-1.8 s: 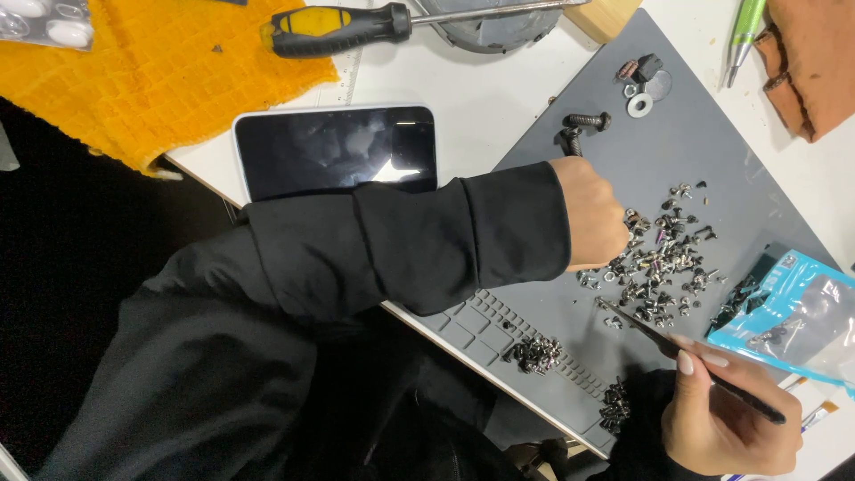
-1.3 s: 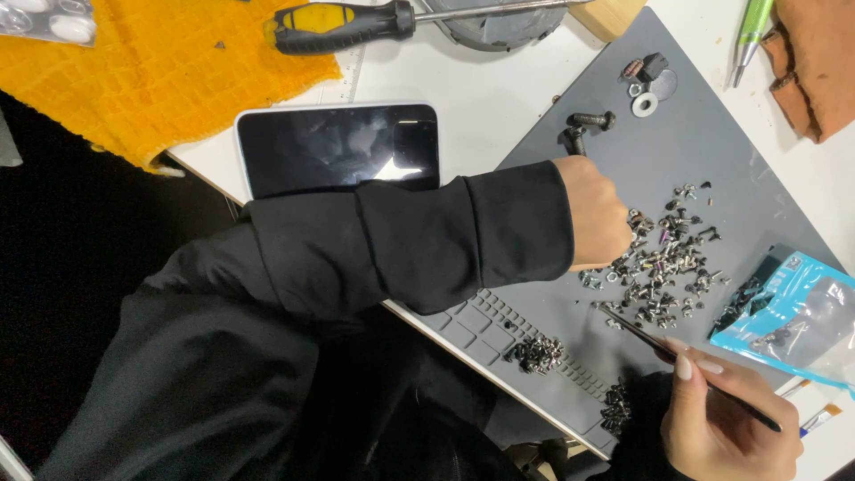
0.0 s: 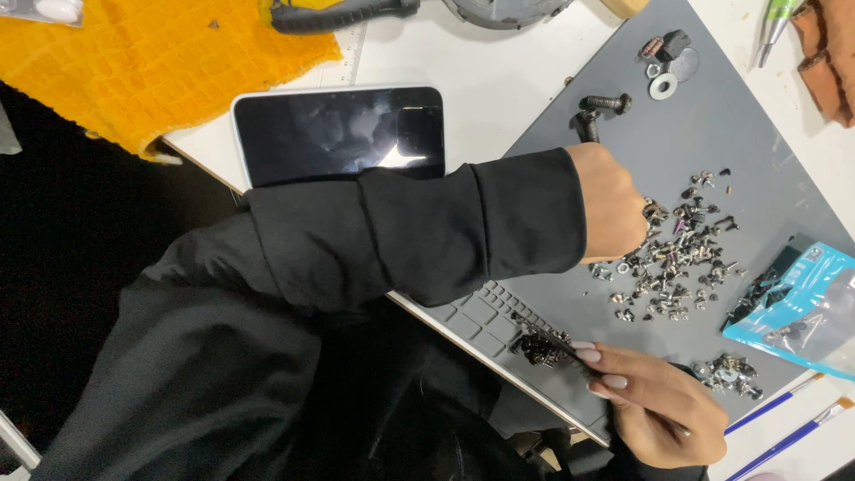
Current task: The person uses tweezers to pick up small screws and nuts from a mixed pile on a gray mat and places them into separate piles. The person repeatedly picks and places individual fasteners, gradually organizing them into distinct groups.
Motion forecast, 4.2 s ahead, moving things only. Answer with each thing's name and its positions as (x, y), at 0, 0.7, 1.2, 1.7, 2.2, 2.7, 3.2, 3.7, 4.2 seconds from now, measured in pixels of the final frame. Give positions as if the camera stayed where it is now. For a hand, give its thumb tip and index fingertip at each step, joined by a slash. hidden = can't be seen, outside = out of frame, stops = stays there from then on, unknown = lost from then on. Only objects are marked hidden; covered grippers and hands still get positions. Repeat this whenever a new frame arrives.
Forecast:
metal tweezers: (604, 375) (641, 392) (739, 386) (718, 370) (650, 385) (722, 394) (715, 378) (739, 361) (805, 422)
small silver screw: hidden hidden (619, 300) (617, 300) (560, 334) hidden hidden hidden hidden
small silver fastener: hidden hidden hidden hidden (623, 300) (623, 300) (623, 300) (634, 319) (706, 372)
left hand: (591, 205)/(587, 233) (578, 210)/(567, 234) (550, 223)/(537, 247) (546, 219)/(535, 244) (547, 212)/(536, 237) (551, 209)/(541, 235) (562, 202)/(552, 228) (557, 198)/(547, 226) (572, 211)/(557, 238)
right hand: (612, 392)/(616, 382) (632, 390)/(649, 391) (735, 377)/(747, 386) (716, 355)/(730, 369) (638, 392)/(659, 384) (715, 385)/(730, 397) (712, 367)/(729, 379) (768, 357)/(774, 365) outside/(843, 427)

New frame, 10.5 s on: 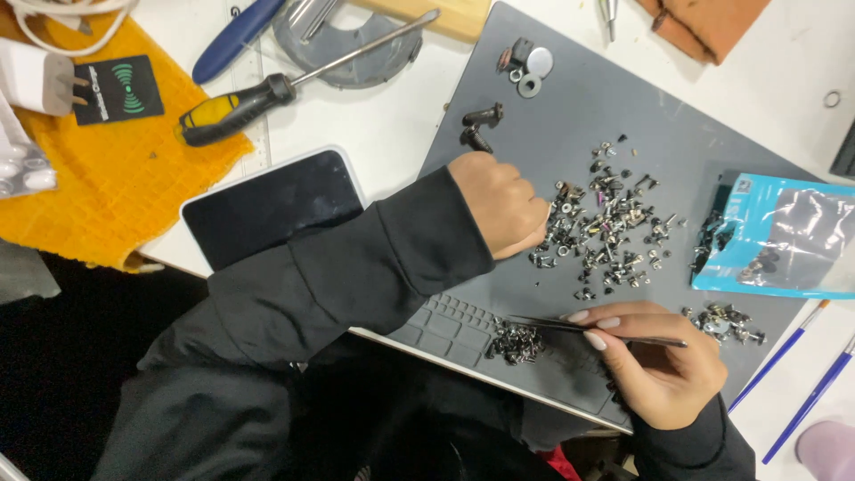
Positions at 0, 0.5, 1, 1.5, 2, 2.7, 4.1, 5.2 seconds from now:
metal tweezers: (597, 331) (730, 307) (722, 315) (724, 325) (727, 333) (725, 323) (736, 317) (747, 290)
left hand: (539, 205)/(502, 226) (551, 216)/(506, 235) (551, 259)/(499, 256) (549, 265)/(503, 261) (548, 265)/(501, 261) (552, 258)/(502, 256) (559, 264)/(505, 261) (567, 250)/(513, 252)
right hand: (595, 333)/(611, 330) (719, 297)/(738, 305) (692, 307)/(706, 299) (695, 314)/(703, 304) (694, 317)/(701, 302) (686, 320)/(684, 304) (713, 309)/(714, 301) (723, 278)/(733, 275)

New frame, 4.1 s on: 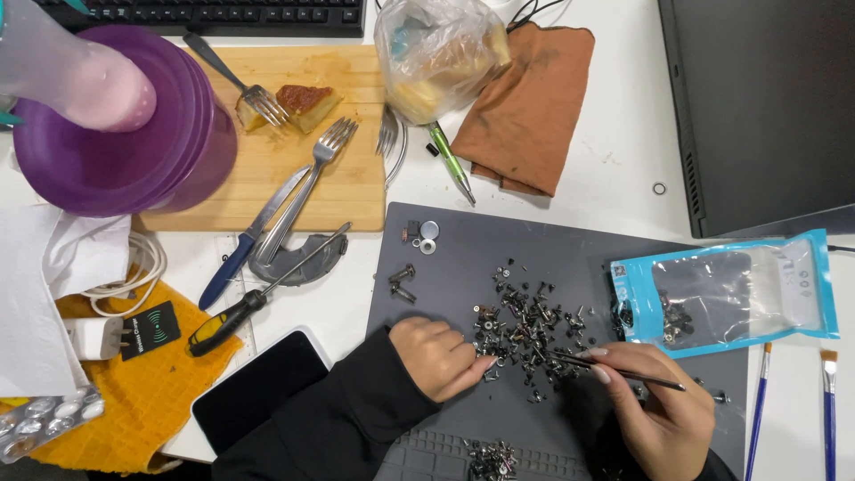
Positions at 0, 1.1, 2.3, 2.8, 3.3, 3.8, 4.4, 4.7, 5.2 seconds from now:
metal tweezers: (617, 370) (627, 345) (625, 352) (620, 348) (618, 368) (540, 419) (563, 410) (619, 390) (597, 383)
left hand: (493, 361)/(448, 369) (494, 347)/(449, 360) (485, 349)/(439, 366) (486, 351)/(439, 365) (484, 335)/(437, 357) (482, 339)/(436, 356) (481, 339)/(435, 361) (489, 353)/(435, 364) (497, 373)/(439, 371)
right hand: (598, 368)/(597, 362) (607, 340)/(612, 335) (610, 347)/(614, 344) (606, 339)/(610, 339) (623, 370)/(625, 367) (525, 419)/(518, 425) (556, 417)/(548, 406) (638, 398)/(631, 385) (602, 389)/(600, 380)

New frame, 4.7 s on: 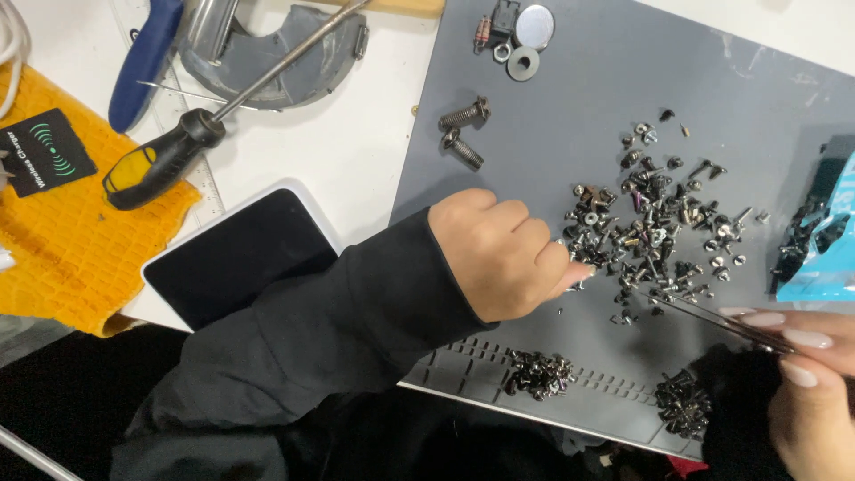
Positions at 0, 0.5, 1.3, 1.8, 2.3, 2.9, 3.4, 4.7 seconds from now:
metal tweezers: (761, 339) (745, 334) (734, 329) (702, 364) (666, 391) (754, 342) (752, 320) outside
small dark screw: hidden hidden (628, 280) (573, 334) (546, 370) hidden hidden hidden
left hand: (592, 269)/(511, 279) (588, 289)/(510, 283) (587, 278)/(510, 281) (588, 256)/(513, 267) (586, 250)/(519, 263) (550, 227)/(517, 272) (568, 235)/(520, 262) (586, 238)/(503, 268)
right hand: (798, 362)/(784, 336) (754, 344)/(751, 330) (755, 333)/(748, 330) (716, 376)/(709, 371) (637, 398)/(628, 381) (750, 324)/(749, 334) (754, 309)/(758, 317) outside

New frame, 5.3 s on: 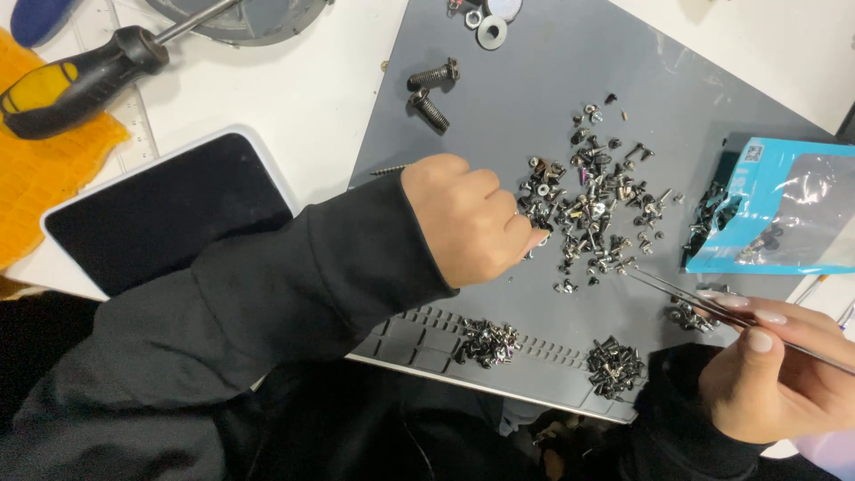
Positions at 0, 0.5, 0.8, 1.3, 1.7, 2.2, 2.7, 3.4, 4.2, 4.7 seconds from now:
metal tweezers: (745, 322) (731, 319) (725, 315) (731, 341) (606, 416) (579, 408) (725, 387) (705, 326) (696, 333) (688, 332)
tiny silver screw: hidden hidden (622, 268) (637, 301) (498, 356) (485, 353) hidden hidden hidden hidden
left hand: (537, 221)/(476, 246) (544, 235)/(477, 253) (548, 230)/(476, 257) (510, 209)/(481, 245) (507, 194)/(511, 233) (558, 180)/(567, 213) (481, 207)/(480, 249) (530, 227)/(481, 254) (506, 216)/(474, 258) (540, 224)/(479, 247)
right hand: (767, 327)/(765, 321) (754, 318)/(749, 318) (749, 315)/(745, 315) (792, 371)/(749, 343) (597, 406)/(602, 401) (563, 393)/(573, 390) (735, 385)/(738, 377) (715, 321)/(719, 327) (710, 339)/(710, 334) (720, 342)/(715, 338)

